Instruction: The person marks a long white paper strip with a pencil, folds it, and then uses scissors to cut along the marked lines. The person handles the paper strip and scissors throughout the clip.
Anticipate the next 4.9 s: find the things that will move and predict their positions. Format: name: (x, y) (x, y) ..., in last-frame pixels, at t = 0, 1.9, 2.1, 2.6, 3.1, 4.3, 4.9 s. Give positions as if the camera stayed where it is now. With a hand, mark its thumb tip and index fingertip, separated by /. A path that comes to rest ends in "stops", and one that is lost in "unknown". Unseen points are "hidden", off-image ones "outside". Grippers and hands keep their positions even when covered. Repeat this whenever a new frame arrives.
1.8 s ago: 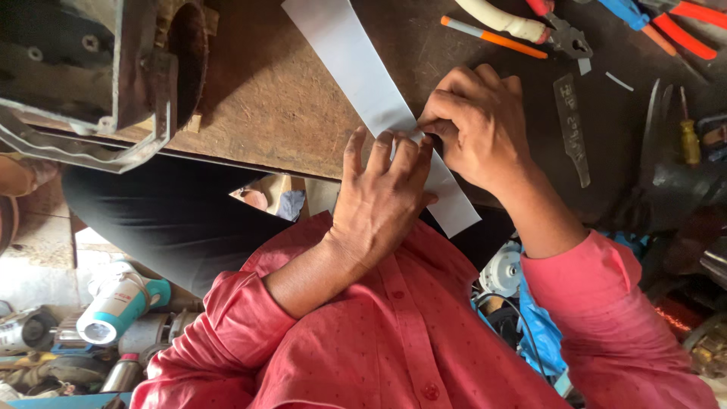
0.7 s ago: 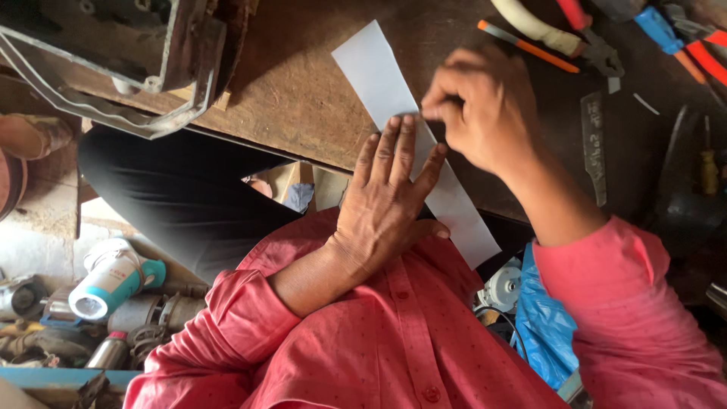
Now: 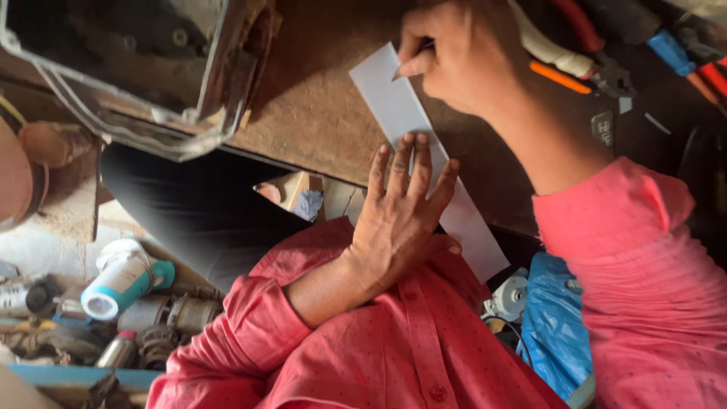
long white paper strip: (429, 162) (520, 113) (508, 133) (486, 153) (440, 112) (438, 104) (430, 101)
small pointed metal blade: (402, 73) hidden hidden hidden (470, 95) (477, 175) (484, 182)
left hand: (456, 249)/(453, 159) (528, 137)/(544, 124) (510, 162)/(530, 151) (466, 120)/(512, 88) (457, 145)/(422, 37) (463, 169)/(426, 48) (500, 186)/(447, 82)
right hand: (410, 71)/(422, 68) outside outside (694, 193)/(704, 191) (477, 92)/(483, 88) (491, 168)/(493, 174) (498, 177)/(498, 176)

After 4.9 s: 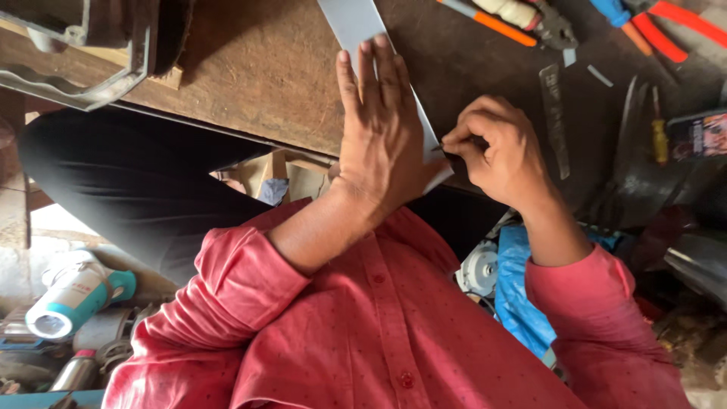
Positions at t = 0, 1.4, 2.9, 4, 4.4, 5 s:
long white paper strip: (381, 62) (388, 60) (391, 55) (379, 88) (372, 91) (379, 130)
small pointed metal blade: (443, 147) (450, 147) (425, 81) hidden hidden (590, 93)
left hand: (458, 148)/(396, 41) (438, 146)/(390, 22) (433, 144)/(390, 22) (430, 226)/(407, 120) (419, 176)/(402, 111) (440, 127)/(430, 94)
right hand: (456, 141)/(456, 139) (467, 138)/(465, 143) (429, 78)/(442, 73) outside outside (598, 98)/(618, 89)

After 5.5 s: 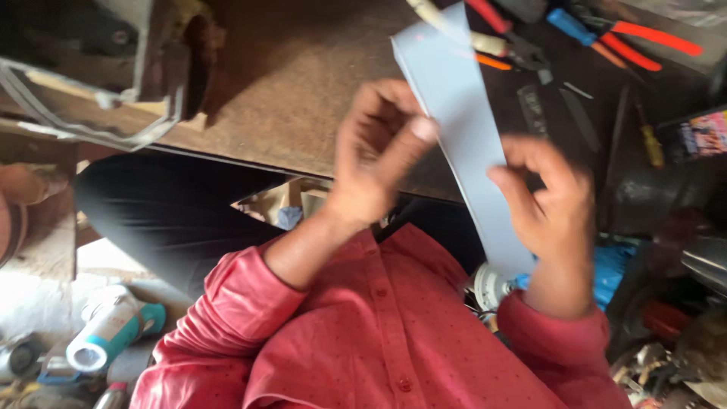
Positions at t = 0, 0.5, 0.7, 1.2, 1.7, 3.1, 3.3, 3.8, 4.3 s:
long white paper strip: (468, 142) (477, 245) (482, 239) (490, 245) (474, 252) (465, 249) (460, 248) hidden hidden
left hand: (428, 123)/(420, 103) (406, 192)/(407, 184) (411, 197)/(410, 197) (428, 231)/(432, 225) (441, 242)/(435, 236) (417, 224)/(418, 214) (410, 224)/(411, 218) (434, 216)/(435, 213) (416, 215)/(427, 211)
right hand: (491, 163)/(499, 142) (485, 249)/(488, 230) (502, 243)/(517, 218) (454, 213)/(466, 211) (450, 223)/(457, 222) (443, 222)/(449, 217) (444, 222)/(446, 216) (448, 216)/(449, 217) (438, 220)/(445, 216)

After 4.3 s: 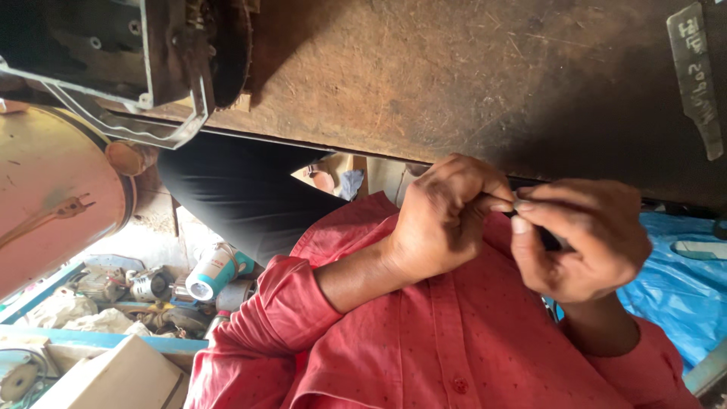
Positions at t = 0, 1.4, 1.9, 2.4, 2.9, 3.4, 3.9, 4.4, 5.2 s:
long white paper strip: hidden hidden hidden hidden hidden hidden (519, 217) (558, 221) (496, 225)
left hand: (489, 198)/(503, 196) (493, 212)/(487, 199) (469, 237)/(495, 224) (474, 215)/(478, 209) (460, 229)/(496, 219) (476, 206)/(483, 202) (439, 213)/(465, 189) (424, 178)/(431, 176) (458, 209)/(455, 198)
right hand: (518, 207)/(527, 205) (504, 203)/(514, 210) (502, 231)/(507, 226) (502, 211)/(508, 218) (500, 222)/(503, 221) (505, 210)/(510, 214) (520, 246)/(538, 201) outside (480, 208)/(484, 210)

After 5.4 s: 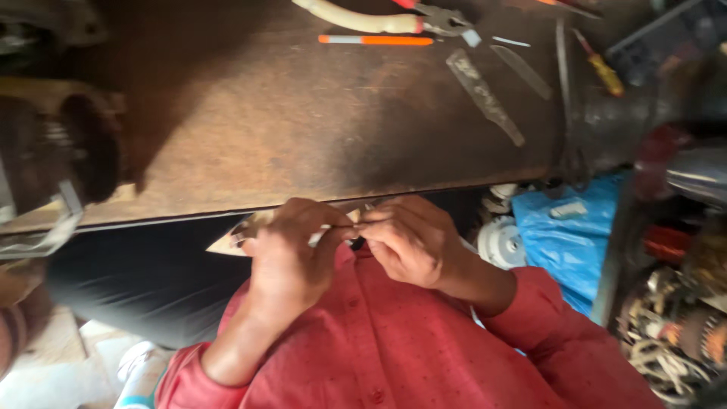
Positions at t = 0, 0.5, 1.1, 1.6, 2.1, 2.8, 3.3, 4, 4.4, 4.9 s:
long white paper strip: (387, 237) (385, 235) (384, 233) (377, 222) (365, 214) (366, 211) (367, 215) (362, 207) (347, 213) (347, 209)
left hand: (345, 231)/(345, 225) (349, 238)/(357, 229) (339, 228)/(345, 222) (323, 213)/(330, 210) (333, 206)/(334, 202) (327, 207)/(334, 203) (322, 207)/(336, 203) (329, 201)/(331, 202) (319, 206)/(334, 203) (330, 206)/(335, 204)
right hand: (369, 227)/(368, 229) (369, 233)/(371, 230) (365, 230)/(366, 233) (358, 218)/(352, 216) (355, 209)/(357, 208) (361, 210)/(360, 204) (353, 211)/(356, 211) (353, 209)/(354, 204) (353, 211)/(355, 211) (353, 210)/(358, 212)

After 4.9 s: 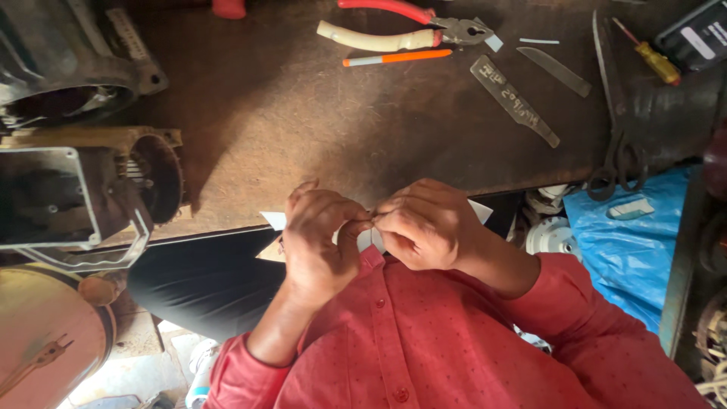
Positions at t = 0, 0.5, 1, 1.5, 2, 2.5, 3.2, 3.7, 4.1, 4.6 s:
long white paper strip: (375, 220) (369, 217) (376, 219) (359, 210) (353, 214) (350, 207) (341, 211) (341, 203) (338, 206) (324, 201)
left hand: (360, 217)/(363, 216) (358, 219)/(366, 214) (367, 218)/(372, 215) (364, 213)/(366, 205) (374, 219)/(377, 207) (385, 217)/(387, 206) (389, 213)/(388, 200) (393, 216)/(393, 209) (388, 213)/(397, 204) (393, 204)/(398, 194)
right hand: (381, 222)/(384, 223) (386, 222)/(386, 212) (388, 219)/(391, 218) (390, 214)/(391, 205) (395, 217)/(394, 213) (404, 204)/(405, 208) (403, 208)/(403, 202) (411, 204)/(420, 210) (411, 210)/(417, 208) (417, 202)/(418, 197)

